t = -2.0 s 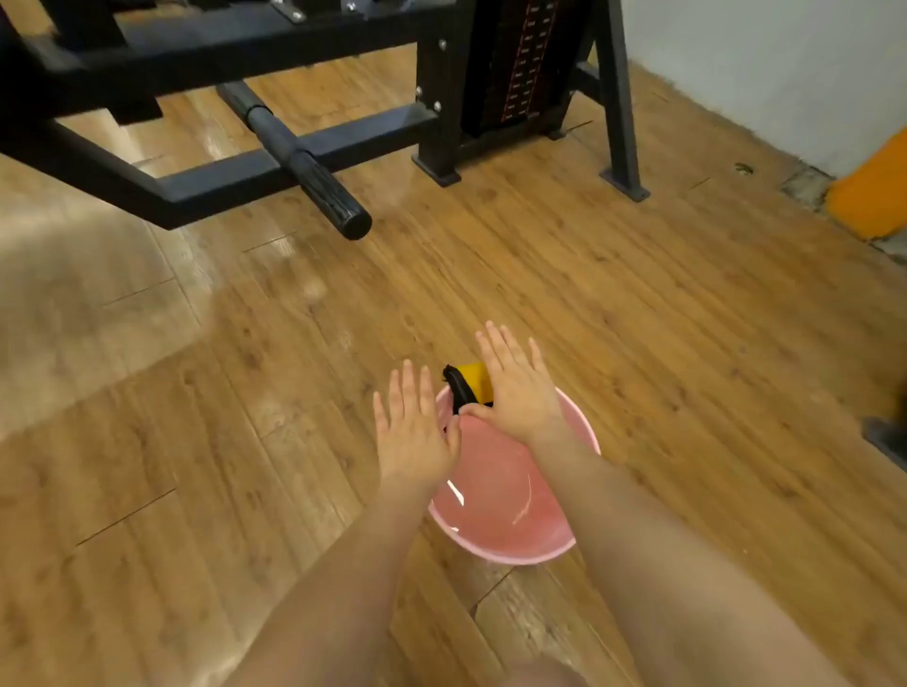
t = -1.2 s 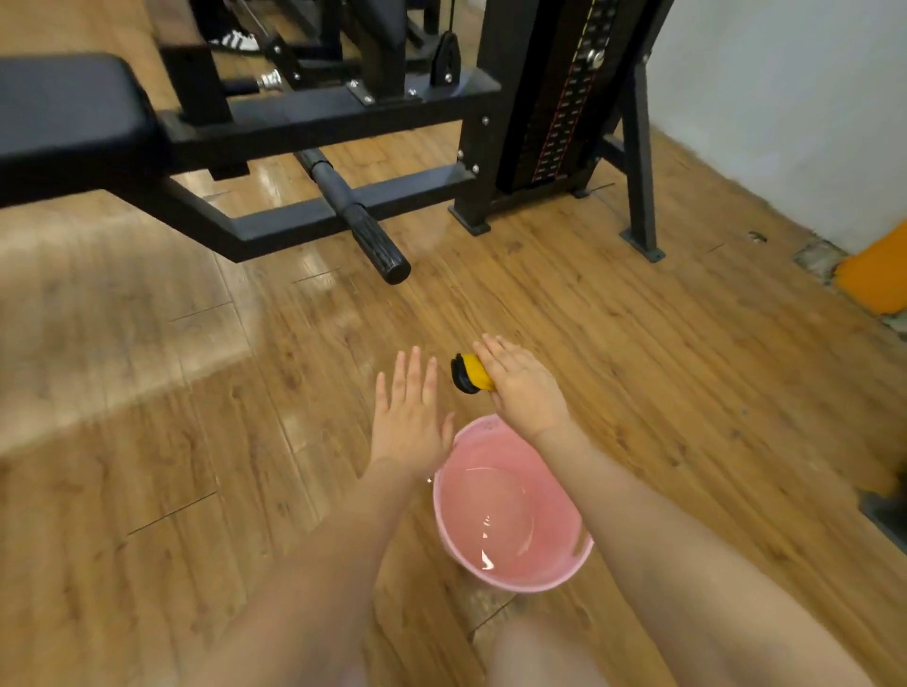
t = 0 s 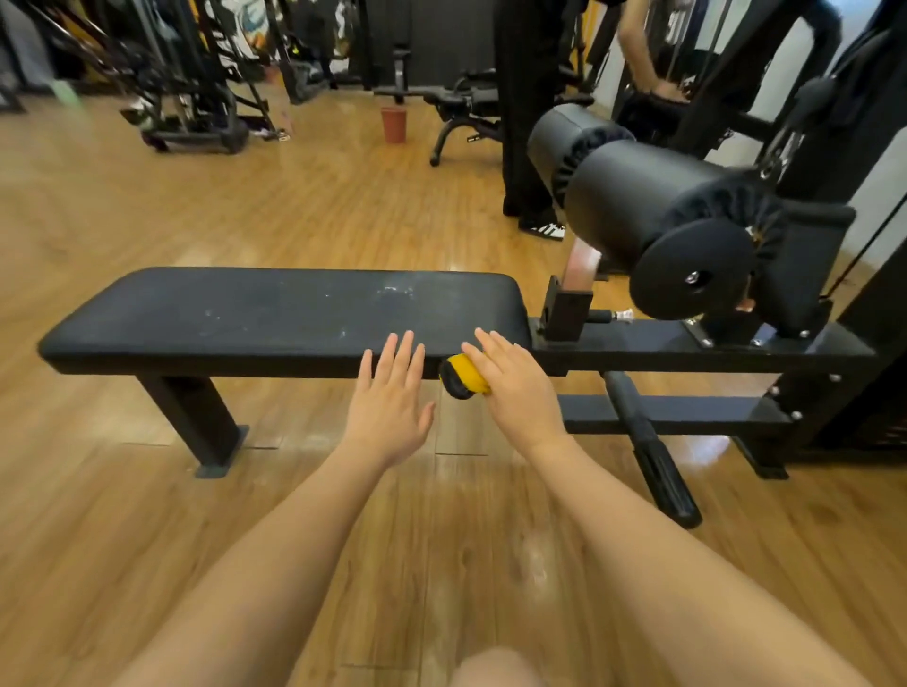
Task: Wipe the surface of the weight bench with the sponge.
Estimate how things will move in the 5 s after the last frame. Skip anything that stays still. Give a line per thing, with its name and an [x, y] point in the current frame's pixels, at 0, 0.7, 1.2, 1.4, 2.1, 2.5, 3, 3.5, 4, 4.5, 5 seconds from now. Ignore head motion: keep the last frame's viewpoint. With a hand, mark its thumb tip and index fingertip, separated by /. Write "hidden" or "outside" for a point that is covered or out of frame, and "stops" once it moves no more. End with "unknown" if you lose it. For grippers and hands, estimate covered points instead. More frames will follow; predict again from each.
yellow and black sponge cloth: [466, 375] [464, 330] [468, 324] [477, 326] [490, 317] [495, 280] [511, 302] [489, 264] [494, 294] [485, 288] [471, 278]
left hand: [436, 393]/[417, 337] [418, 348]/[404, 324] [418, 351]/[399, 336] [418, 344]/[401, 328] [427, 329]/[426, 308] [425, 327]/[425, 304] [430, 335]/[423, 316] stops
right hand: [492, 393]/[469, 349] [446, 349]/[447, 316] [460, 337]/[445, 311] [445, 331]/[475, 305] [478, 322]/[485, 301] [490, 282]/[493, 271] [508, 309]/[505, 295] [486, 275]/[487, 261] [487, 302]/[488, 289] [489, 301]/[480, 291] [460, 285]/[470, 265]

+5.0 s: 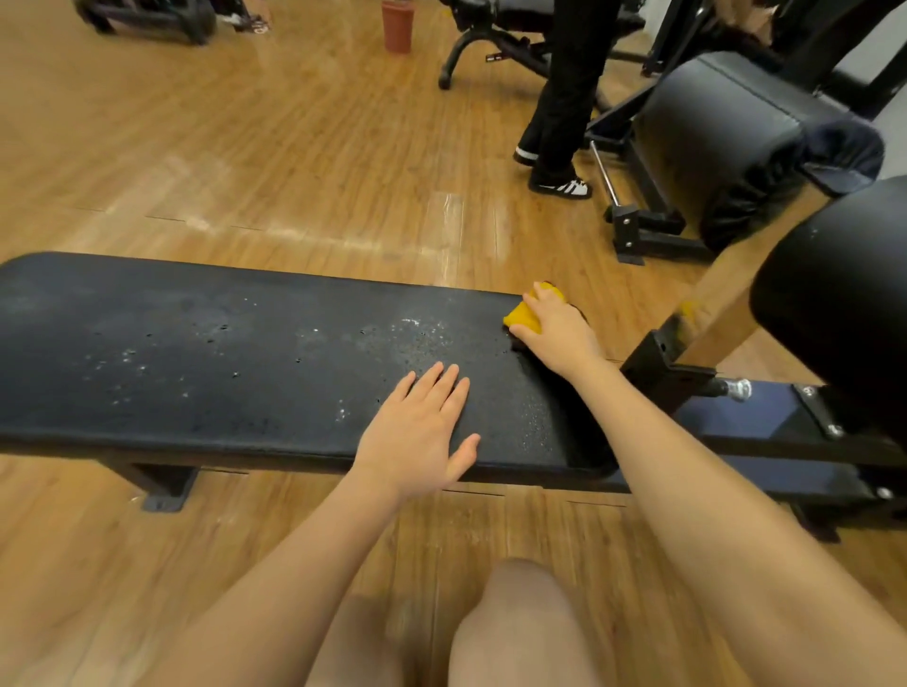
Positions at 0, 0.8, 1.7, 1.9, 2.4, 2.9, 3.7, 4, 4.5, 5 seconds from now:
yellow and black sponge cloth: [530, 313] [560, 398] [527, 307] [535, 320] [548, 414] [515, 306] [509, 406] [504, 297] [480, 372] [470, 380]
left hand: [478, 433]/[467, 372] [481, 434]/[470, 370] [479, 426]/[470, 367] [481, 431]/[471, 367] [480, 431]/[470, 367] [480, 431]/[468, 367] [428, 454]/[398, 407] [362, 463]/[311, 415] [358, 452]/[311, 418] [354, 465]/[311, 418]
right hand: [513, 322]/[526, 288] [525, 423]/[541, 365] [518, 312]/[523, 285] [527, 333]/[523, 309] [550, 430]/[532, 396] [512, 311]/[517, 299] [509, 425]/[491, 390] [501, 307]/[500, 281] [476, 389]/[464, 356] [463, 395]/[452, 359]

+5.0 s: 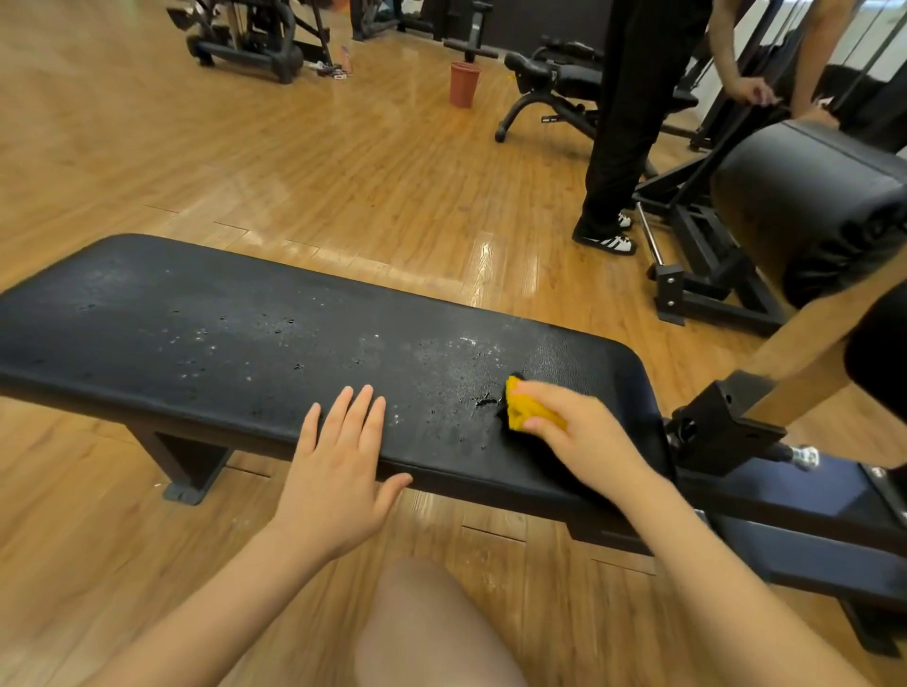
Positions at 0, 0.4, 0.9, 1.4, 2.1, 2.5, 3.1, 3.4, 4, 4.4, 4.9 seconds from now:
yellow and black sponge cloth: [527, 405] [541, 333] [519, 467] [531, 325] [488, 436] [516, 319] [456, 436] [494, 319] [488, 317] [431, 426] [469, 309]
left hand: [401, 474]/[361, 422] [401, 474]/[361, 429] [410, 457]/[381, 381] [398, 458]/[354, 379] [343, 473]/[313, 418] [337, 466]/[312, 420] [344, 469]/[316, 413] [344, 478]/[318, 411] [338, 488]/[315, 411] [339, 487]/[317, 408] [332, 501]/[314, 415]
right hand: [519, 419]/[510, 382] [532, 344]/[538, 322] [513, 488]/[495, 447] [524, 337]/[528, 313] [490, 455]/[465, 417] [515, 324]/[514, 306] [459, 461]/[434, 430] [496, 329]/[479, 305] [485, 324]/[484, 303] [430, 448]/[408, 421] [466, 314]/[463, 296]

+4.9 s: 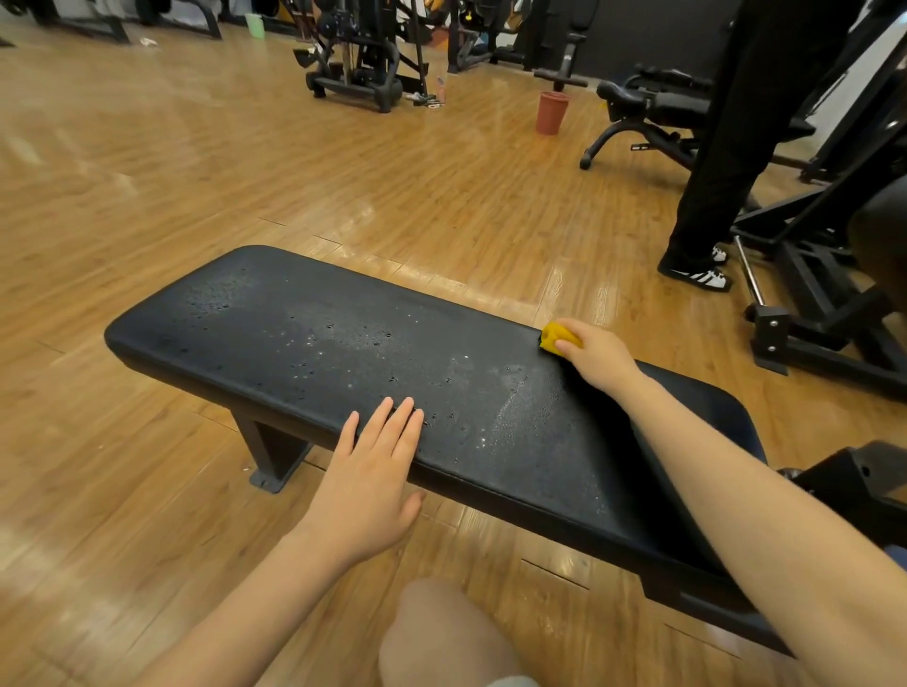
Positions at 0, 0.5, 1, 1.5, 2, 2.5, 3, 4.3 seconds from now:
yellow and black sponge cloth: [558, 339] [541, 353] [493, 474] [524, 331] [464, 435] [493, 355] [474, 353] [423, 390]
left hand: [412, 514]/[404, 427] [432, 495]/[405, 432] [435, 479]/[422, 396] [424, 464]/[382, 385] [429, 476]/[379, 388] [424, 480]/[380, 389] [426, 480]/[380, 388] [400, 454]/[334, 391]
right hand: [556, 344]/[553, 325] [540, 364]/[530, 338] [500, 486]/[465, 456] [522, 333]/[520, 316] [463, 453]/[438, 413] [497, 359]/[470, 332] [476, 368]/[463, 342] [422, 406]/[404, 375]

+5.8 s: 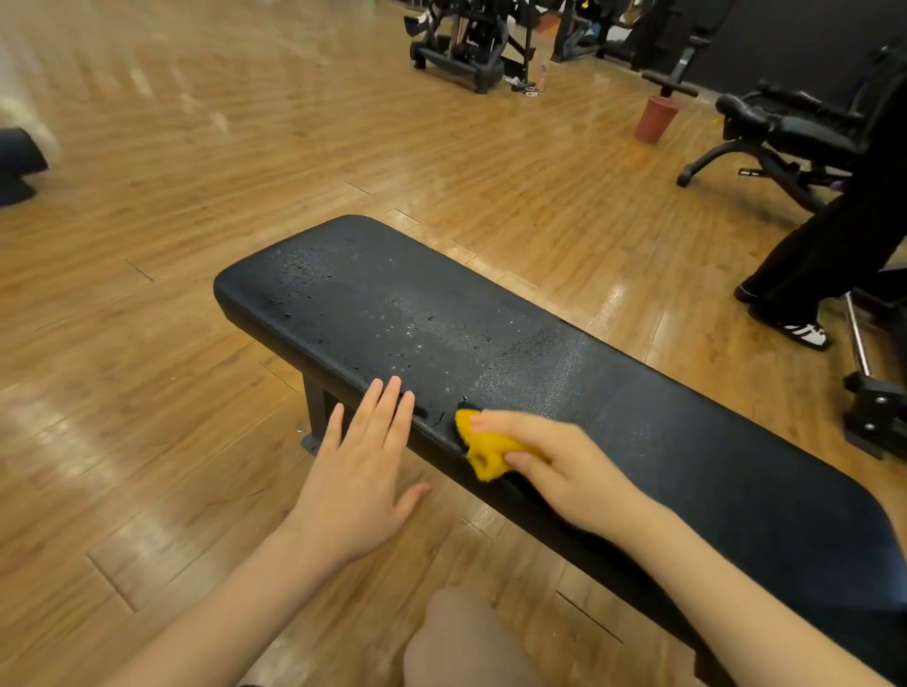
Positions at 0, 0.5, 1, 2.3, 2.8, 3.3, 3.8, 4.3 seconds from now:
yellow and black sponge cloth: [489, 443] [540, 321] [450, 440] [420, 396] [479, 294] [390, 380] [464, 273] [372, 345]
left hand: [419, 502]/[397, 406] [420, 500]/[398, 410] [417, 470]/[366, 375] [404, 456]/[347, 356] [387, 436]/[329, 343] [375, 432]/[326, 340] [360, 414]/[310, 328] [358, 424]/[313, 351]
right hand: [499, 455]/[463, 420] [529, 334]/[529, 310] [447, 467]/[415, 433] [436, 406]/[403, 382] [472, 310]/[469, 288] [393, 403]/[366, 370] [459, 280]/[465, 273] [370, 375]/[350, 334]

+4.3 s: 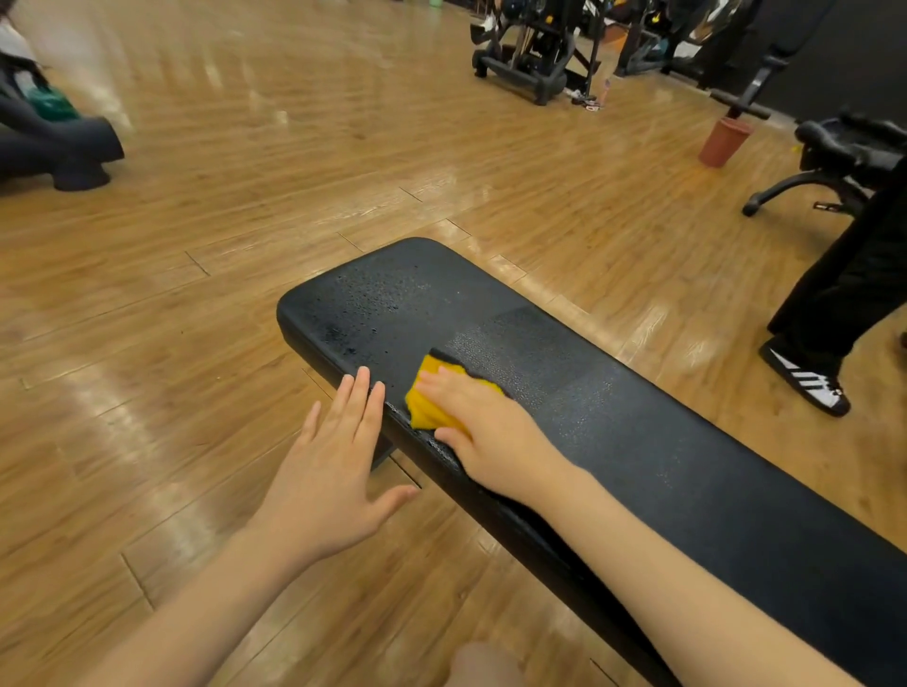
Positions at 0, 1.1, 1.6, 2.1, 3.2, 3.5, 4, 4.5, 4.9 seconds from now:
yellow and black sponge cloth: [439, 394] [410, 375] [507, 281] [391, 328] [409, 285] [358, 356] [308, 292] [305, 303] [483, 261]
left hand: [418, 483]/[373, 390] [402, 455]/[343, 348] [397, 430]/[323, 336] [382, 445]/[318, 339] [391, 408]/[291, 323] [387, 409]/[298, 329] [389, 409]/[278, 319] stops
right hand: [435, 428]/[417, 378] [406, 404]/[388, 362] [508, 289]/[502, 267] [393, 342]/[375, 310] [409, 296]/[405, 264] [365, 381]/[342, 351] [319, 303]/[293, 280] [308, 318]/[290, 287] [479, 267]/[481, 256]

